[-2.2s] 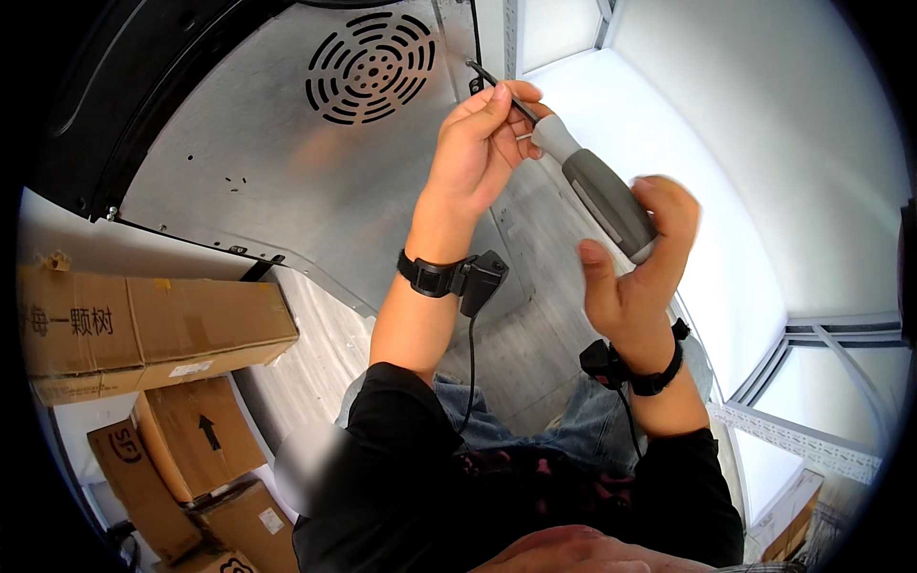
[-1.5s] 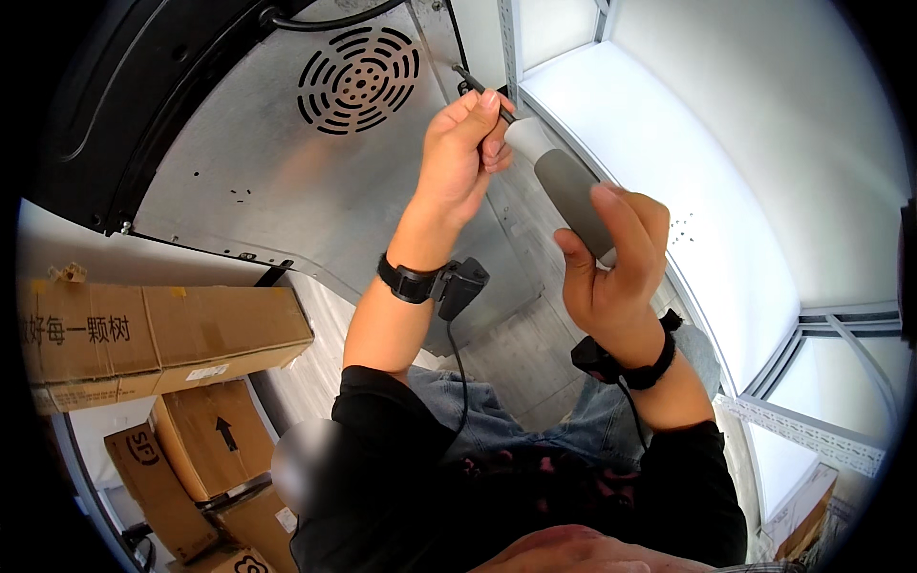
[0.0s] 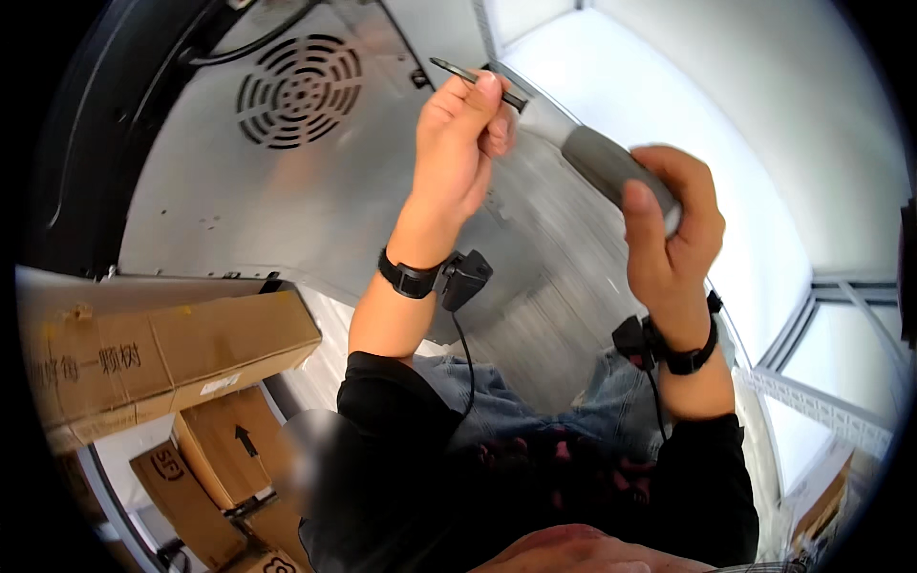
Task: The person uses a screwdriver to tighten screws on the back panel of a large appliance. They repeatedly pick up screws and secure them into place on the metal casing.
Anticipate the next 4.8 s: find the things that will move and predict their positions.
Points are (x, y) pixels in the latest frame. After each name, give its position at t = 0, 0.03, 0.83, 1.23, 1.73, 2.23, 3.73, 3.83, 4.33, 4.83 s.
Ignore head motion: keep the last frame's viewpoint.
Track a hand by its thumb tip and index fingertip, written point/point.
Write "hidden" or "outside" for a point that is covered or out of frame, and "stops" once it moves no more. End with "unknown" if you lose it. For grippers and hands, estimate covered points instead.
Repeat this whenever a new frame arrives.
gray-handled screwdriver: (565, 135) (569, 134) (708, 160) (722, 163) (650, 145) (589, 165) (523, 183) stops
small metal screw: hidden hidden hidden hidden (545, 100) (468, 128) (437, 105) stops
left hand: (485, 76)/(506, 92) (493, 75)/(513, 92) (651, 184)/(647, 179) (647, 185)/(642, 184) (533, 102)/(546, 104) (458, 126)/(470, 124) (437, 115)/(448, 111) (434, 113)/(444, 109) (449, 120)/(471, 112) (461, 115)/(482, 117)
right hand: (619, 188)/(640, 157) (621, 179)/(639, 151) (717, 184)/(723, 172) (730, 187)/(737, 178) (673, 169)/(672, 150) (622, 189)/(618, 163) (556, 246)/(553, 218) (550, 247)/(546, 217) (539, 253)/(538, 210) (539, 252)/(563, 200)

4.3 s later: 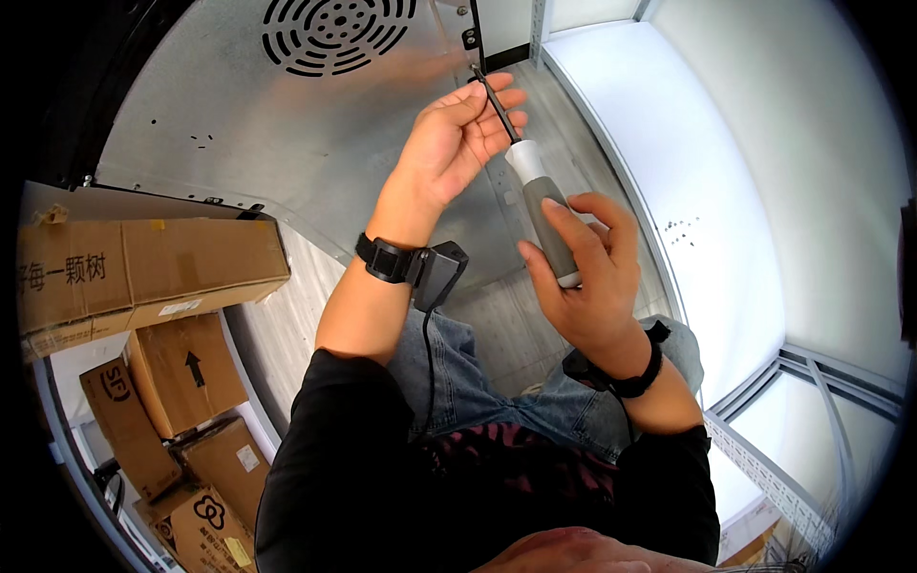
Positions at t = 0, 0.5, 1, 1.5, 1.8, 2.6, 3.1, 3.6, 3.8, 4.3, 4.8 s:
gray-handled screwdriver: (532, 170) (539, 172) (527, 175) (526, 169) (520, 172) (530, 166) (517, 168) (549, 181) (607, 184) (711, 214) (717, 216)
left hand: (480, 86)/(505, 84) (495, 85)/(516, 93) (493, 89)/(509, 103) (494, 86)/(508, 103) (492, 90)/(503, 98) (491, 96)/(504, 95) (488, 95)/(487, 113) (521, 114)/(514, 131) (586, 132)/(576, 144) (645, 222)/(645, 214) (648, 232)/(647, 227)
right hand: (538, 247)/(552, 205) (538, 246)/(578, 201) (530, 248)/(551, 220) (520, 266)/(550, 229) (514, 258)/(537, 230) (529, 247)/(561, 205) (525, 248)/(552, 201) (555, 226)/(577, 189) (609, 220)/(628, 201) (713, 239)/(722, 231) (715, 241)/(725, 232)

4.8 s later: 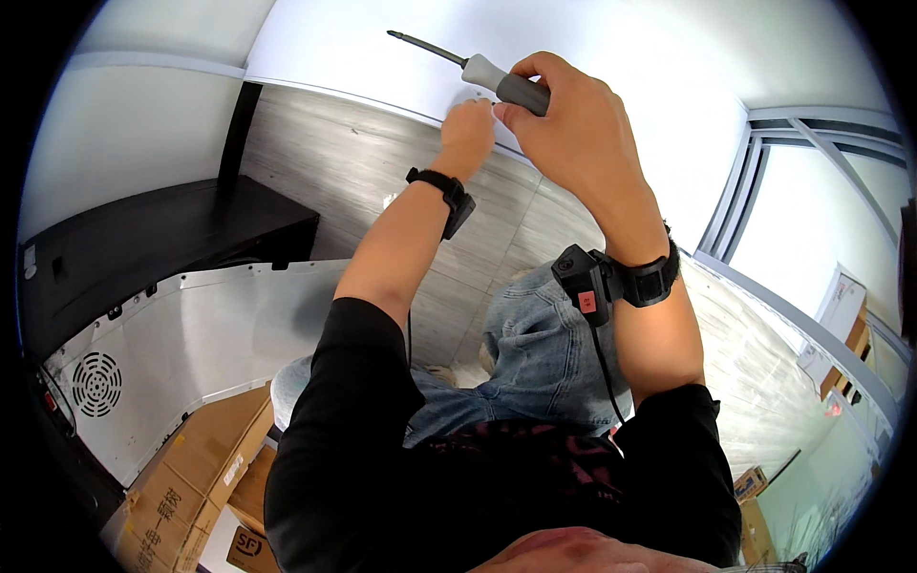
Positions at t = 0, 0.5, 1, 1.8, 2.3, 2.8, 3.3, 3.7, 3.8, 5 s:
gray-handled screwdriver: (487, 74) (487, 78) (462, 70) (266, 389) (249, 441) (260, 469) (230, 489) (218, 470) (216, 468) (212, 480)
small metal screw: hidden hidden hidden (222, 419) (221, 432) (213, 443) (173, 429) (155, 449) (154, 447) (158, 479)
left hand: (491, 121)/(486, 117) (496, 115)/(499, 111) (484, 99)/(484, 91) (221, 422)/(214, 415) (220, 432)/(214, 429) (214, 443)/(209, 441) (174, 432)/(171, 427) (160, 421)/(158, 418) (158, 420)/(157, 416) (169, 435)/(173, 431)
right hand: (508, 111)/(523, 81) (508, 112)/(524, 83) (484, 105)/(500, 74) (292, 391)/(268, 374) (271, 451)/(250, 436) (283, 488)/(266, 467) (269, 505)/(245, 504) (254, 502)/(231, 501) (250, 501)/(228, 499) (248, 522)/(231, 515)

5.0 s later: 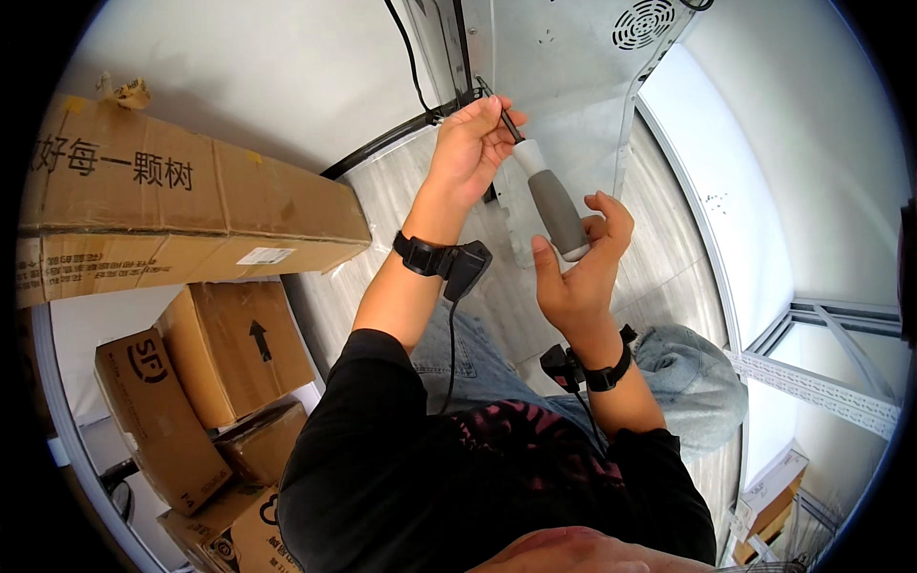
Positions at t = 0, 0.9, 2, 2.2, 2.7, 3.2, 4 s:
gray-handled screwdriver: (536, 166) (528, 167) (753, 180) (745, 204) (723, 230) (716, 233) (706, 216)
small metal screw: hidden hidden hidden hidden (686, 191) (678, 191) (680, 168)
left hand: (488, 99)/(508, 104) (501, 99)/(506, 110) (703, 174)/(700, 171) (688, 190)/(685, 186) (685, 194)/(683, 188) (680, 195)/(678, 187) (676, 163)/(681, 167)
right hand: (560, 229)/(588, 197) (543, 232)/(569, 202) (766, 201)/(760, 193) (752, 223)/(748, 218) (727, 245)/(724, 243) (721, 248)/(717, 245) (718, 234)/(714, 223)

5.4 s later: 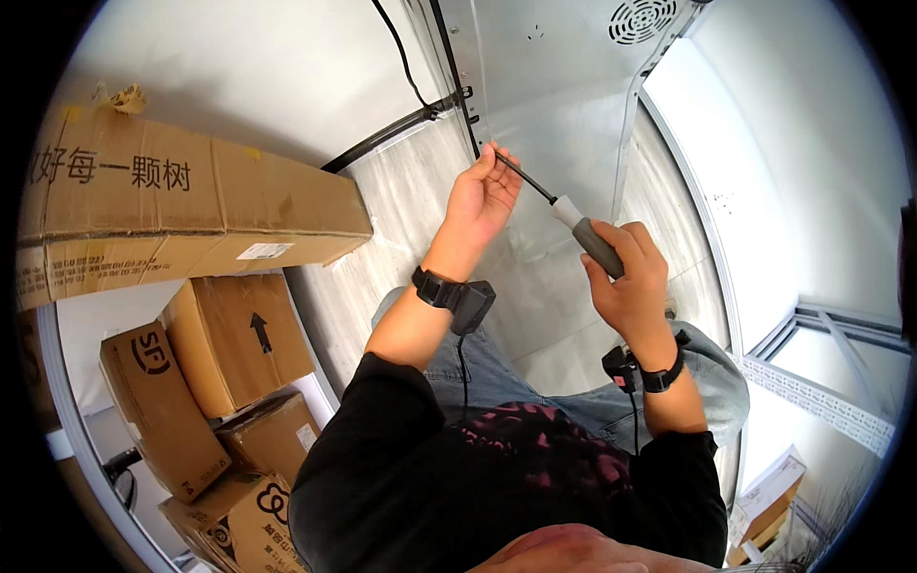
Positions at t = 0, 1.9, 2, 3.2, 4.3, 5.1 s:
gray-handled screwdriver: (567, 212) (511, 188) (511, 189) (517, 180) (692, 180) (722, 236)
small metal screw: (493, 150) (476, 113) (476, 113) (477, 111) hidden hidden
left hand: (486, 145)/(494, 148) (475, 121)/(485, 118) (475, 121)/(485, 119) (489, 127)/(496, 127) (648, 144)/(646, 156) (691, 200)/(687, 194)
right hand: (591, 260)/(599, 226) (523, 246)/(556, 218) (524, 244)/(557, 218) (537, 230)/(549, 221) (714, 202)/(713, 192) (729, 250)/(723, 245)

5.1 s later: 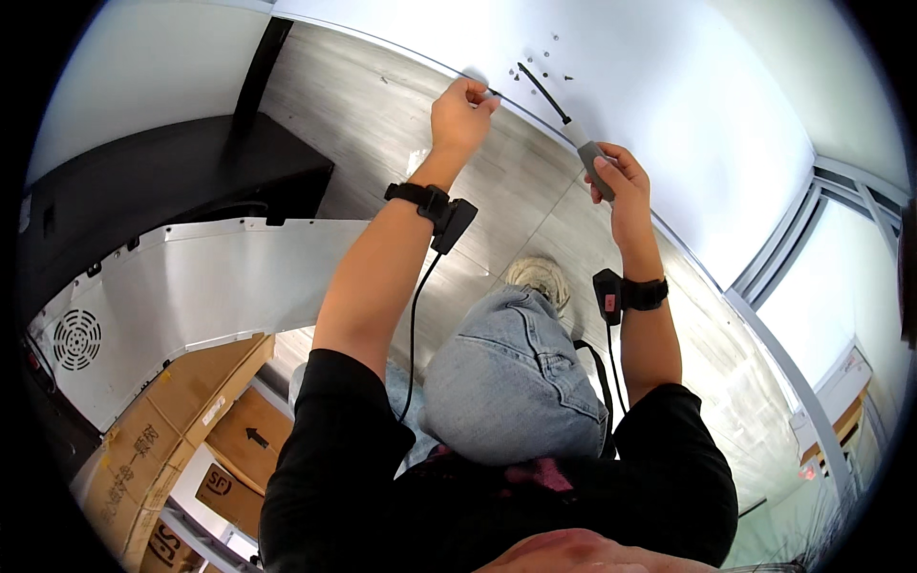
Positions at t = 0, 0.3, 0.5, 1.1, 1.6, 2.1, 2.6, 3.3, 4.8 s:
gray-handled screwdriver: (576, 135) (564, 144) (561, 145) (513, 150) (439, 161) (404, 184) (388, 194) (377, 212) (344, 206)
small metal screw: (491, 95) (492, 93) (490, 91) (409, 120) (321, 163) (304, 188) (299, 196) (347, 215) (292, 171)
left hand: (494, 101)/(483, 95) (499, 97)/(488, 93) (492, 94)/(486, 93) (398, 122)/(401, 114) (316, 169)/(316, 161) (302, 190)/(299, 187) (298, 202)/(299, 195) (340, 217)/(347, 210) (301, 166)/(310, 166)
right hand: (599, 158)/(592, 147) (585, 167)/(580, 154) (581, 167)/(578, 153) (542, 167)/(537, 151) (471, 172)/(461, 152) (435, 197)/(428, 174) (418, 209)/(410, 182) (397, 212)/(398, 195) (348, 232)/(357, 217)

